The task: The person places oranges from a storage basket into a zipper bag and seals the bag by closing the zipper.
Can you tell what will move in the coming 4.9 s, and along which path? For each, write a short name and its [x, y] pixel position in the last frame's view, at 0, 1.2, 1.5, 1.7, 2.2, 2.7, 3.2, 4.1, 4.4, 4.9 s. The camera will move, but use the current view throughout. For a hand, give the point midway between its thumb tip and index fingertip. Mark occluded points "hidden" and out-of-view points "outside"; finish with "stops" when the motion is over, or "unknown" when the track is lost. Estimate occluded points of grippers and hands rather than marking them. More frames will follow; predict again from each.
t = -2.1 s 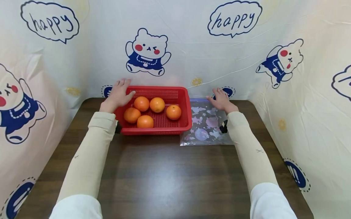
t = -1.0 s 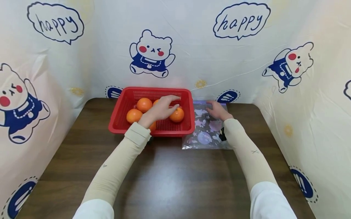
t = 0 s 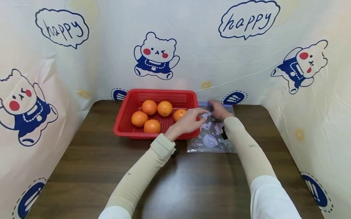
clear patterned zipper bag with purple seal: [214, 128] [217, 136] [221, 140] [225, 142] [229, 147] [230, 148] [230, 149] [227, 139] [228, 138] [229, 136]
left hand: [203, 116] [210, 119] [208, 115] [208, 114] [210, 115] [211, 116] stops
right hand: [206, 107] [210, 111] [211, 114] [213, 116] [214, 120] [215, 121] [214, 122] [221, 114] [223, 114] [224, 117]

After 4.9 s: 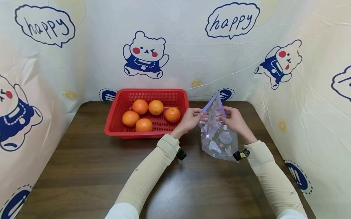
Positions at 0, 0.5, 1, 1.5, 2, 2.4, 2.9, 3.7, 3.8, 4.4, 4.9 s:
clear patterned zipper bag with purple seal: [218, 130] [219, 128] [220, 126] [219, 126] [219, 125] [221, 123] [220, 124] [219, 127] stops
left hand: [201, 114] [197, 112] [193, 111] [194, 111] [194, 112] [192, 111] [191, 111] [194, 113] [194, 113] [194, 113] [198, 114]
right hand: [213, 113] [222, 115] [231, 113] [225, 112] [221, 110] [228, 106] [228, 107] [221, 108] [220, 108] stops

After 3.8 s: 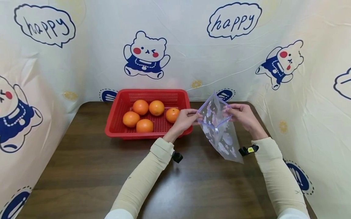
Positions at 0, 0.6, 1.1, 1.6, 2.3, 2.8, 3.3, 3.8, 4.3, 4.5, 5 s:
left hand: [195, 114] [195, 113] [199, 115] [200, 115] [196, 114] [190, 114] [184, 114] [170, 113] [155, 114] [150, 115] [143, 116]
right hand: [221, 109] [220, 110] [219, 110] [220, 110] [218, 110] [217, 110] stops

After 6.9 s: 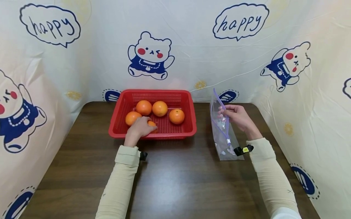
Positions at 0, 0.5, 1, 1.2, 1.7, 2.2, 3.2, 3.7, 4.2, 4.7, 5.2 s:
clear patterned zipper bag with purple seal: [223, 128] [222, 128] [221, 128] [220, 127] [217, 125] [215, 123] stops
orange: [149, 127] [150, 126] [151, 125] [151, 124] [152, 123] [152, 122] [175, 109] [191, 104] [208, 102] [206, 104] [202, 105]
left hand: [148, 122] [149, 122] [150, 120] [151, 119] [152, 118] [153, 117] [176, 104] [193, 101] [210, 99] [209, 102] [204, 104]
right hand: [216, 110] [215, 111] [213, 110] [212, 109] [209, 108] [207, 105] [205, 102] [206, 101] [207, 104] [205, 100] [205, 98]

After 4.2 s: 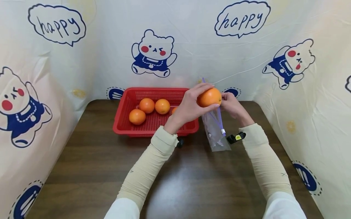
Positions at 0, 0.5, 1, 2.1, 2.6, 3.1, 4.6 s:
clear patterned zipper bag with purple seal: [215, 120] [215, 119] [216, 118] [217, 115] [214, 113] [211, 111] [214, 111]
orange: [210, 99] [208, 101] [203, 103] [203, 107] [213, 123] [215, 126] [214, 130]
left hand: [212, 96] [210, 99] [205, 102] [205, 107] [204, 105] [191, 101] [180, 114]
right hand: [209, 101] [207, 98] [207, 95] [210, 95] [211, 94] [216, 93] [216, 91]

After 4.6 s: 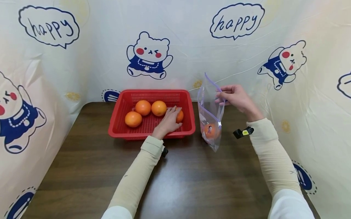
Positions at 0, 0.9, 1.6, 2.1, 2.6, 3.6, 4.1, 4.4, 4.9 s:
orange: [177, 116] [176, 118] [176, 120] [176, 121] [177, 117] [180, 104] [184, 100] [188, 97] [197, 95]
left hand: [177, 116] [175, 118] [175, 120] [176, 120] [177, 115] [181, 101] [186, 96] [189, 94] [197, 93]

